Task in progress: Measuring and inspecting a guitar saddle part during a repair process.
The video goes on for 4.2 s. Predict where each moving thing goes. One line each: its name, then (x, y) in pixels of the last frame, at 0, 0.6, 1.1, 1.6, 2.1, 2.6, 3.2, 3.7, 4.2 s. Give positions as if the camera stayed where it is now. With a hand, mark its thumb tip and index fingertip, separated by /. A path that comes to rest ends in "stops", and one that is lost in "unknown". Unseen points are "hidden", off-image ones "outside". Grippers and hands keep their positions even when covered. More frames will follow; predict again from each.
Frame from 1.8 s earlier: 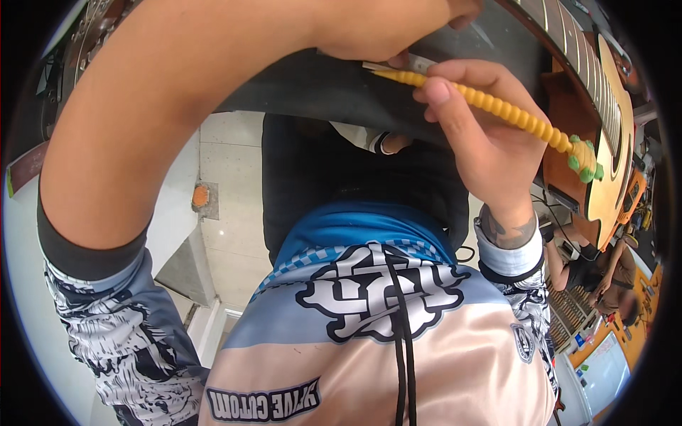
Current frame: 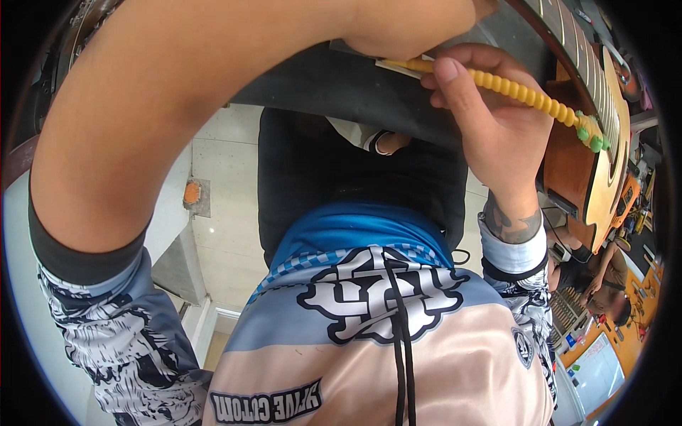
yellow ridged pencil with green topper: (511, 91) (529, 103) (540, 115) (551, 123) (555, 128) (563, 171) (507, 170) (505, 181) (514, 159)
cream guitar saddle: (401, 70) (407, 73) (411, 76) (412, 75) (412, 77) (427, 77) (441, 84) (441, 84) (431, 72)
short steel ruler: (424, 59) (428, 64) (427, 68) (429, 68) (430, 69) (439, 68) (408, 90) (414, 68) (420, 47)
left hand: (410, 28)/outside (410, 31)/outside (400, 44)/(447, 7) (400, 47)/(448, 17) (404, 53)/(451, 14) (409, 34)/(469, 6) (358, 41)/(380, 27) (337, 123)/(340, 70) (348, 101)/(359, 72)
right hand: (437, 65)/(436, 51) (462, 76)/(461, 68) (480, 87)/(478, 77) (499, 96)/(496, 86) (503, 100)/(501, 90) (543, 142)/(539, 123) (495, 130)/(517, 143) (490, 143)/(518, 145) (511, 122)/(522, 102)

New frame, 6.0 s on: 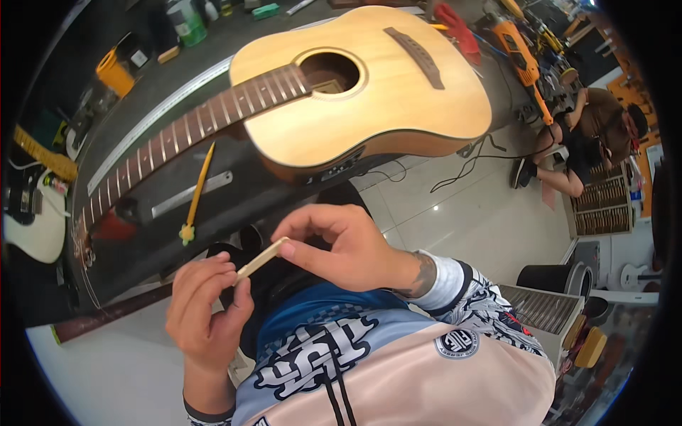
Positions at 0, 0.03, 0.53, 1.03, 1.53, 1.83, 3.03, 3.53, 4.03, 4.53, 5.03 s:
cream guitar saddle: (262, 259) (270, 256) (334, 249) (310, 275) (327, 298) (337, 316) (347, 223) (349, 216) (345, 207) (317, 214) (337, 211)
left hand: (237, 278)/(228, 272) (243, 276)/(234, 270) (303, 265)/(298, 257) (293, 292)/(286, 285) (318, 304)/(310, 291) (330, 313)/(326, 302) (268, 306)/(256, 289) (260, 304)/(254, 290) (252, 307)/(245, 292) (244, 310)/(232, 295) (249, 289)/(244, 267)
right hand: (283, 248)/(274, 235) (292, 248)/(284, 236) (349, 253)/(340, 228) (317, 278)/(310, 265) (333, 294)/(329, 284) (338, 315)/(329, 302) (342, 222)/(350, 221) (344, 213)/(353, 214) (342, 206)/(350, 206) (321, 222)/(322, 217) (344, 195)/(341, 181)

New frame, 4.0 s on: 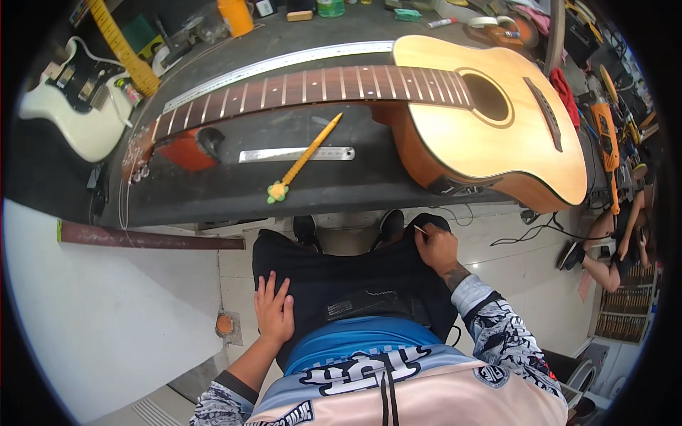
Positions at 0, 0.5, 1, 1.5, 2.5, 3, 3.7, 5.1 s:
cream guitar saddle: (421, 230) (383, 230) (406, 232) (430, 234) (448, 255) (429, 308) (413, 311) (407, 295)
left hand: (290, 297)/(288, 279) (279, 296)/(273, 277) (297, 278)/(300, 254) (336, 271)/(336, 251) (323, 270)/(320, 246) (411, 321)/(425, 283) (398, 324)/(397, 302) (396, 305)/(398, 288)
right hand: (418, 229)/(425, 232) (387, 237)/(389, 233) (420, 219)/(421, 205) (426, 235)/(426, 234) (460, 282)/(435, 227) (439, 331)/(429, 251) (442, 316)/(443, 286) (415, 300)/(416, 280)

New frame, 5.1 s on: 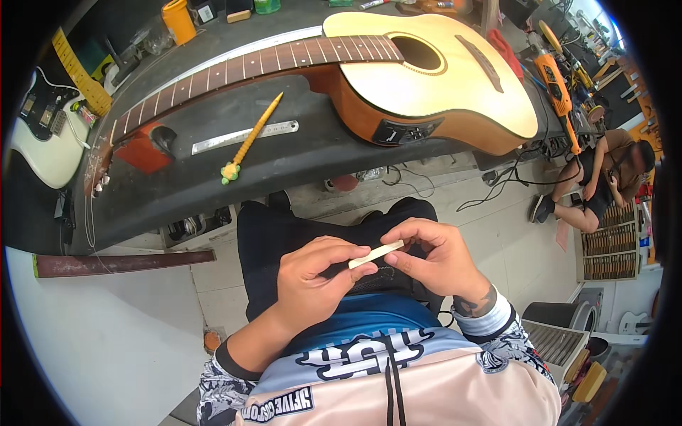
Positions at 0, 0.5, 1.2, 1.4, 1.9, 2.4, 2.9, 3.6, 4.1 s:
cream guitar saddle: (376, 253) (375, 247) (368, 244) (361, 241) (364, 253) (367, 262) (374, 262) (371, 260) (345, 254)
left hand: (368, 267)/(365, 247) (363, 263)/(360, 238) (363, 254)/(358, 232) (354, 252)/(350, 231) (360, 268)/(351, 243) (369, 275)/(358, 254) (373, 274)/(368, 252) (372, 269)/(365, 251) (338, 266)/(332, 249)
right hand: (386, 258)/(383, 237) (388, 254)/(386, 235) (384, 252)/(385, 230) (382, 251)/(383, 227) (384, 251)/(386, 229) (385, 247)/(386, 225) (380, 246)/(379, 225) (378, 245)/(376, 225) (368, 248)/(367, 230)

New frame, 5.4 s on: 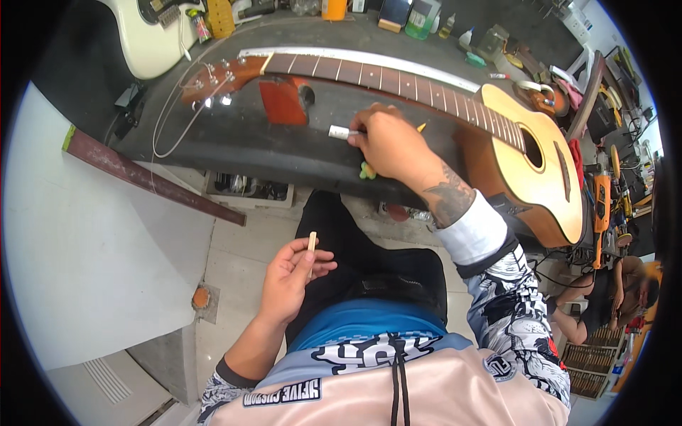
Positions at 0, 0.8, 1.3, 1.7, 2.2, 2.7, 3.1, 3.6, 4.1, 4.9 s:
cream guitar saddle: (311, 253) (281, 226) (277, 131) (260, 141) (274, 151) (291, 164) (308, 177) (433, 344) (433, 326) (429, 304)
notched metal gauge plate: hidden hidden hidden hidden (572, 12) hidden (568, 193) (461, 341) (455, 322) (440, 332)
left hand: (310, 249)/(315, 240) (279, 220)/(280, 205) (281, 133)/(284, 122) (273, 142)/(263, 140) (265, 144)/(256, 146) (254, 156)/(247, 158) (302, 172)/(300, 157) (436, 342)/(439, 324) (434, 326)/(436, 306) (423, 296)/(422, 293)
right hand: (354, 136)/(360, 130) (378, 146)/(378, 139) (586, 113)/(582, 125) (589, 53)/(590, 50) (577, 17)/(578, 8) unknown

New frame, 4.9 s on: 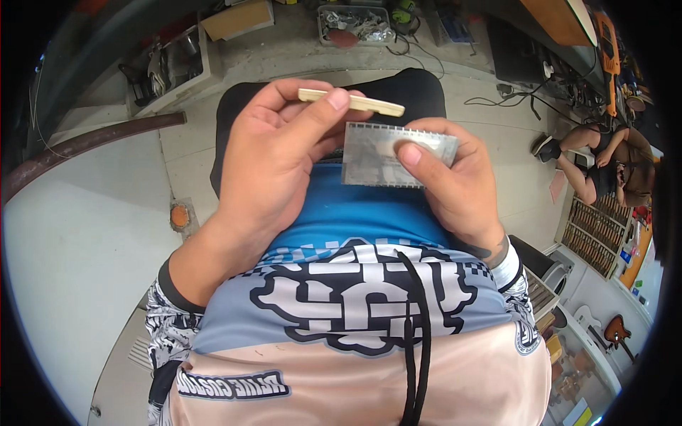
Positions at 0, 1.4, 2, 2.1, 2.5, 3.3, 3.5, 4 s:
cream guitar saddle: (353, 102) (366, 109) stops
notched metal gauge plate: (396, 155) (402, 136) (400, 139) stops
left hand: (331, 88)/(335, 87) (351, 123)/(357, 94) (351, 123)/(357, 97) (351, 123)/(358, 96) (352, 123)/(358, 97) (352, 124)/(360, 100) stops
right hand: (399, 151)/(394, 132) (396, 118)/(393, 99) (393, 121)/(393, 101) (394, 122)/(394, 102) (397, 121)/(394, 104) stops

